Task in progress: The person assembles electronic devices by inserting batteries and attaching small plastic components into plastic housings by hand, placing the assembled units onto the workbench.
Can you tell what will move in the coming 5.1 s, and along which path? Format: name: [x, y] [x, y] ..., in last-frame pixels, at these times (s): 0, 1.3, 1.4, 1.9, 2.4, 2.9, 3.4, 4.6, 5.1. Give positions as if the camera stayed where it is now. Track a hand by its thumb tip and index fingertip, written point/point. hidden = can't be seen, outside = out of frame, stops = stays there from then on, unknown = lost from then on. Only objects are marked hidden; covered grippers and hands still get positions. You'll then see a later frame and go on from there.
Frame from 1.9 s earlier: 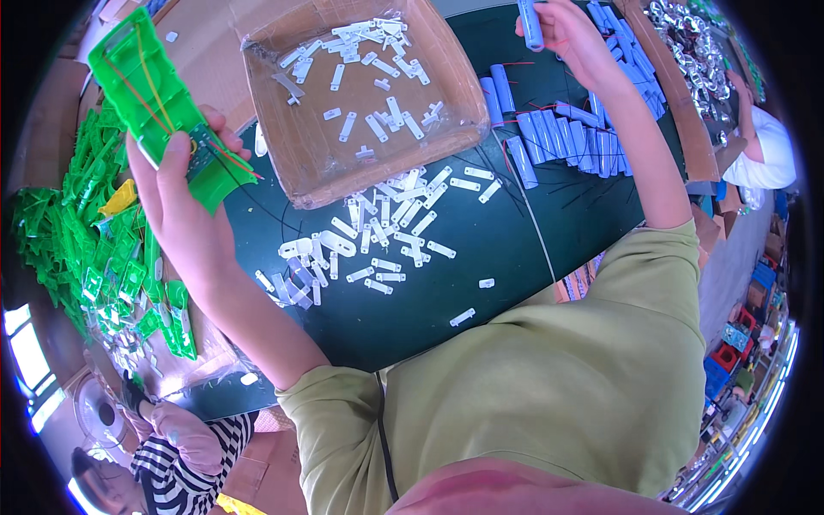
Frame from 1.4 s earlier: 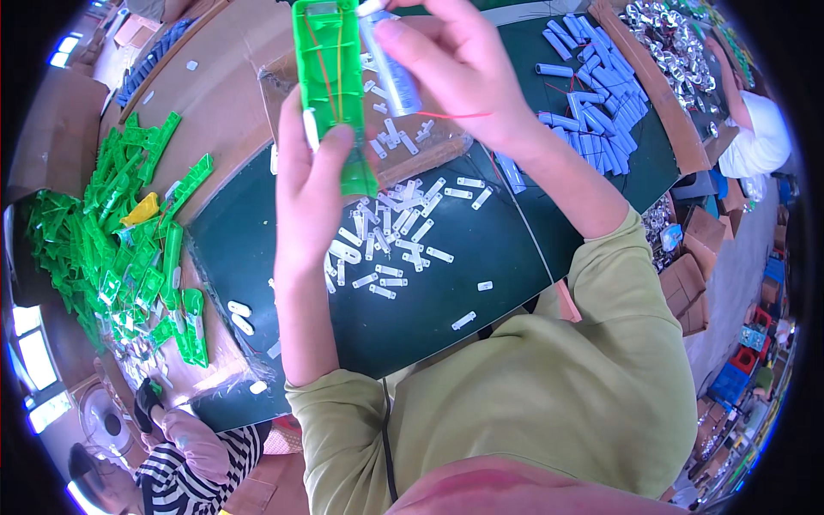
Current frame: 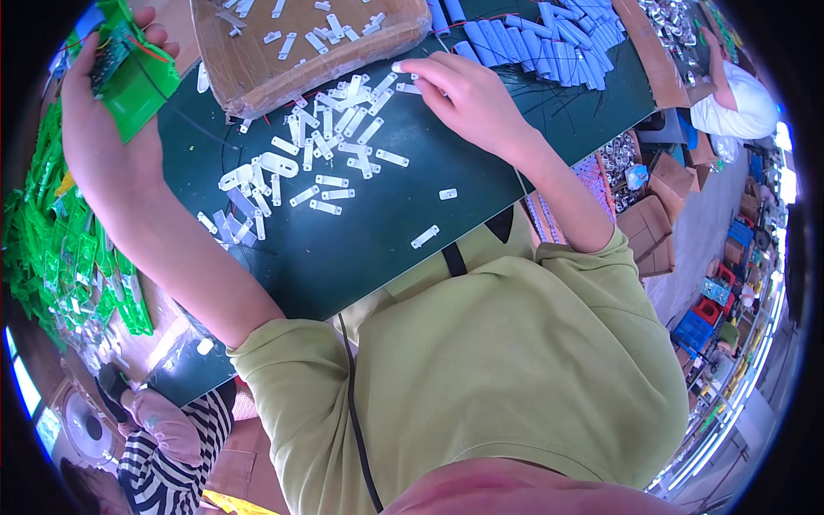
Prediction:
green plastic housing: [118, 58] [140, 42] [142, 42] [215, 1] outside outside outside outside outside
small white plastic strip: hidden [366, 87] [370, 81] [391, 45] outside outside outside hidden hidden
left hand: [98, 48]/[128, 19] [115, 34]/[151, 5] [121, 32]/[157, 4] outside [336, 4]/outside [360, 21]/outside [344, 7]/outside [109, 217]/[96, 232] [114, 238]/[99, 244]
right hand: [413, 87]/[400, 71] [380, 97]/[383, 86] [382, 92]/[386, 83] [390, 34]/[374, 30] outside outside outside outside outside

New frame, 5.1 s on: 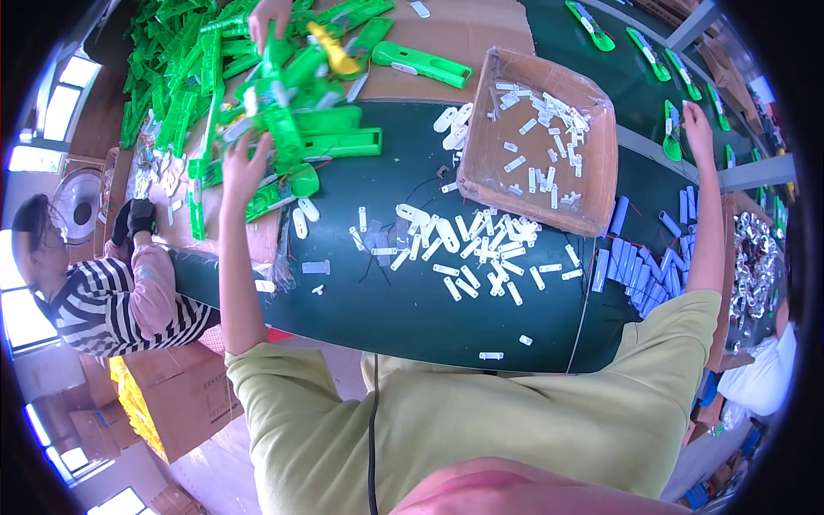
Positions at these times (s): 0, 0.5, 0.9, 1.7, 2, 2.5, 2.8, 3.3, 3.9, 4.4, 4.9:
yellow plastic housing: [332, 49] [332, 49] [452, 8] [238, 20] [150, 206] stops
green plastic housing: hidden [213, 184] [213, 184] [213, 184] [213, 184] [215, 164] [271, 156] [325, 150] [528, 73] [483, 39] [567, 122]
left hand: [266, 141]/[246, 128] [331, 49]/[329, 31] [442, 16]/[463, 4] [241, 33]/[235, 1] [176, 170]/[165, 153] [217, 192]/[199, 169] [236, 190]/[230, 138] [372, 250]/[367, 90] [528, 188]/[497, 59] [455, 80]/[464, 58] [547, 169]/[531, 139]
right hand: [683, 104]/[683, 101] [679, 101]/[676, 92] [686, 121]/[680, 106] [657, 100]/[647, 86] [636, 92]/[626, 78] [568, 89]/[549, 70] [325, 172]/[275, 113] [414, 270]/[431, 122] [678, 320]/[699, 314] [697, 266]/[715, 244] [647, 117]/[633, 77]

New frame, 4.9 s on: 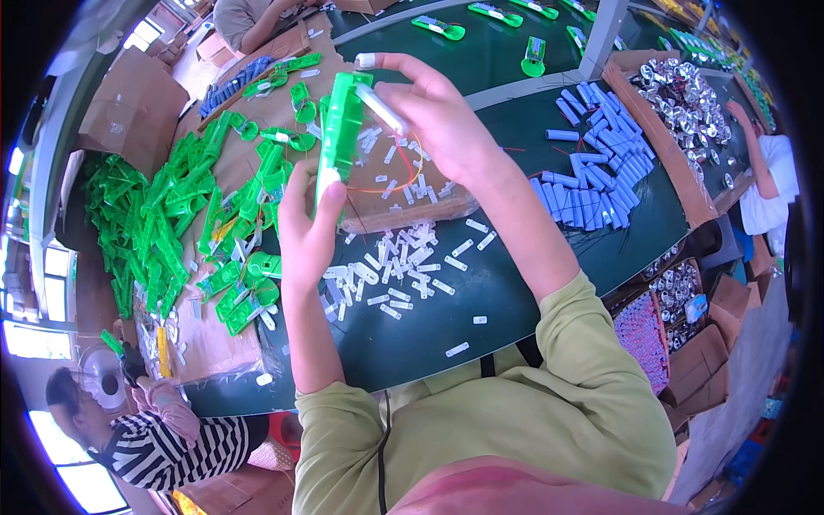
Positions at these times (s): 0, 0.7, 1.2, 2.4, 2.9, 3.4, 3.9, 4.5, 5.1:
green plastic housing: [337, 142] [374, 153] [341, 144] [289, 156] [259, 199] hidden hidden [315, 165] [335, 168]
small white plastic strip: hidden hidden hidden hidden hidden [384, 253] [372, 235] [340, 112] [340, 115]
left hand: [341, 181]/[335, 169] [349, 183]/[353, 174] [315, 184]/[333, 145] [291, 160]/[292, 141] [235, 181]/[243, 164] unknown
right hand: [380, 87]/[362, 71] [412, 40]/[371, 64] [402, 55]/[381, 74] [440, 98]/[441, 96] [453, 233]/[440, 217] [397, 282]/[391, 274] [376, 239]/[375, 237] [347, 122]/[357, 113] [345, 126]/[349, 108]

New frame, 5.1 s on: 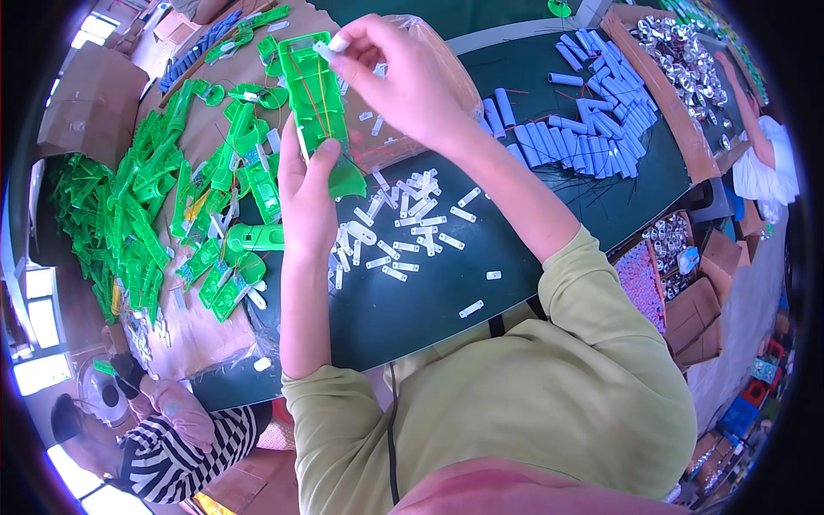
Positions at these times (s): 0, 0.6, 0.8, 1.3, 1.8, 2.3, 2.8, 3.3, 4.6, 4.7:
green plastic housing: [321, 116] [346, 121] [355, 128] [327, 122] [358, 124] [354, 122] [366, 125] [379, 134] [384, 132] [419, 89]
small white plastic strip: [326, 51] [343, 47] [344, 56] [318, 47] [357, 46] [354, 43] [368, 47] [379, 54] [378, 57] hidden
blue cylindrical battery: hidden hidden hidden [495, 99] [495, 87] [503, 92] [509, 88] [396, 116] [386, 100] [411, 59]
left hand: [335, 141]/[321, 104] [350, 149]/[346, 114] [351, 154]/[355, 133] [315, 147]/[319, 122] [353, 154]/[351, 116] [350, 153]/[353, 117] [368, 150]/[360, 112] [394, 156]/[376, 110] [386, 147]/[376, 122] [375, 150]/[357, 122]
right hand: [332, 64]/[336, 43] [358, 49]/[364, 32] [340, 56]/[343, 47] [496, 113]/[508, 108] [495, 99]/[490, 64] [503, 89]/[492, 80] [506, 95]/[506, 74] [390, 112]/[395, 79] [388, 93]/[393, 42] [414, 48]/[419, 16]

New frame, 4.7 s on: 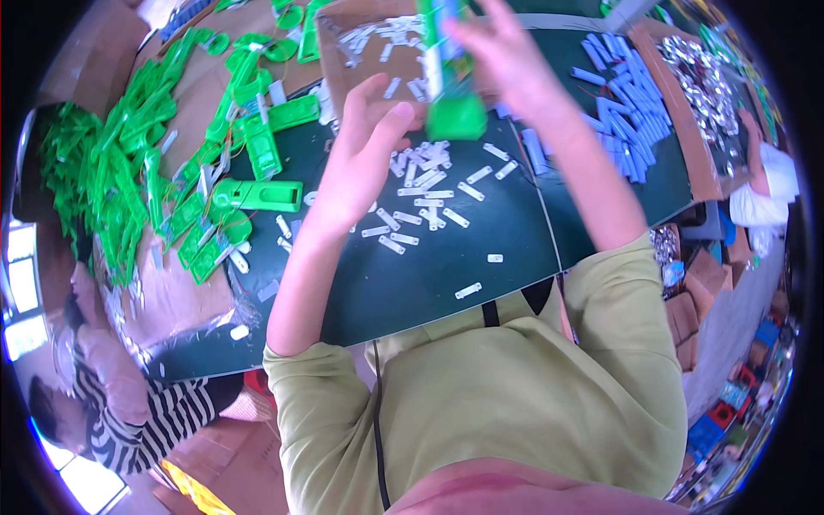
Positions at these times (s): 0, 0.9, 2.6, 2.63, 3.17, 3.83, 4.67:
green plastic housing: [451, 58] hidden hidden hidden [560, 10] stops
green plastic housing: [257, 136] [269, 102] [331, 121] [348, 120] [506, 159] [497, 92] [486, 90]
left hand: [403, 108]/[383, 78] [215, 111]/[257, 78] [277, 176]/[348, 121] [298, 170]/[368, 125] [477, 169]/[474, 179] [479, 112]/[469, 79] [470, 103]/[467, 82]
right hand: [458, 15]/outside [469, 1]/outside [637, 293]/[624, 233] [630, 250]/[595, 201] [556, 67]/[540, 59] [512, 95]/[501, 93] [497, 93]/[485, 98]

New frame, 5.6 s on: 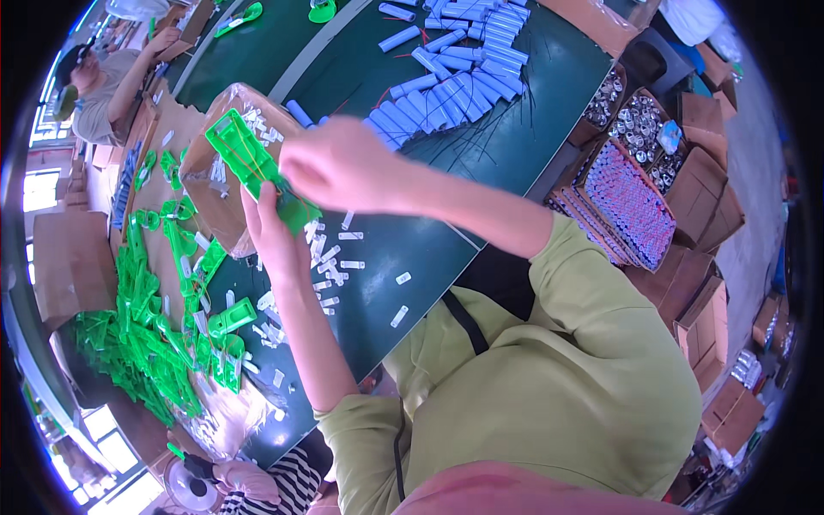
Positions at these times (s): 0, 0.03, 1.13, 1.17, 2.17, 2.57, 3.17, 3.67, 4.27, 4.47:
green plastic housing: [261, 170] [261, 169] [228, 204] [227, 206] [145, 303] [140, 319] [184, 256] [213, 242] [217, 249] [221, 249]
blue cylindrical battery: hidden hidden [217, 202] [218, 201] [121, 302] [116, 317] [168, 239] [198, 221] [200, 227] [204, 226]
small translucent plastic clip: hidden hidden hidden hidden hidden [216, 161] [192, 189] [175, 193] [181, 193] [183, 196]
left hand: [263, 184]/[261, 162] [263, 187]/[262, 165] [248, 224]/[223, 189] [248, 223]/[223, 189] [140, 311]/[144, 289] [134, 330]/[138, 307] [183, 267]/[187, 245] [216, 250]/[213, 225] [212, 260]/[221, 234] [218, 260]/[225, 236]
right hand: [294, 178]/[300, 170] [304, 145]/[308, 136] [215, 208]/[197, 178] [214, 206]/[197, 177] [227, 166]/[219, 166] [234, 169]/[223, 167] [191, 186]/[195, 194] [177, 187]/[184, 178] [184, 187]/[170, 192] [184, 193]/[173, 194]

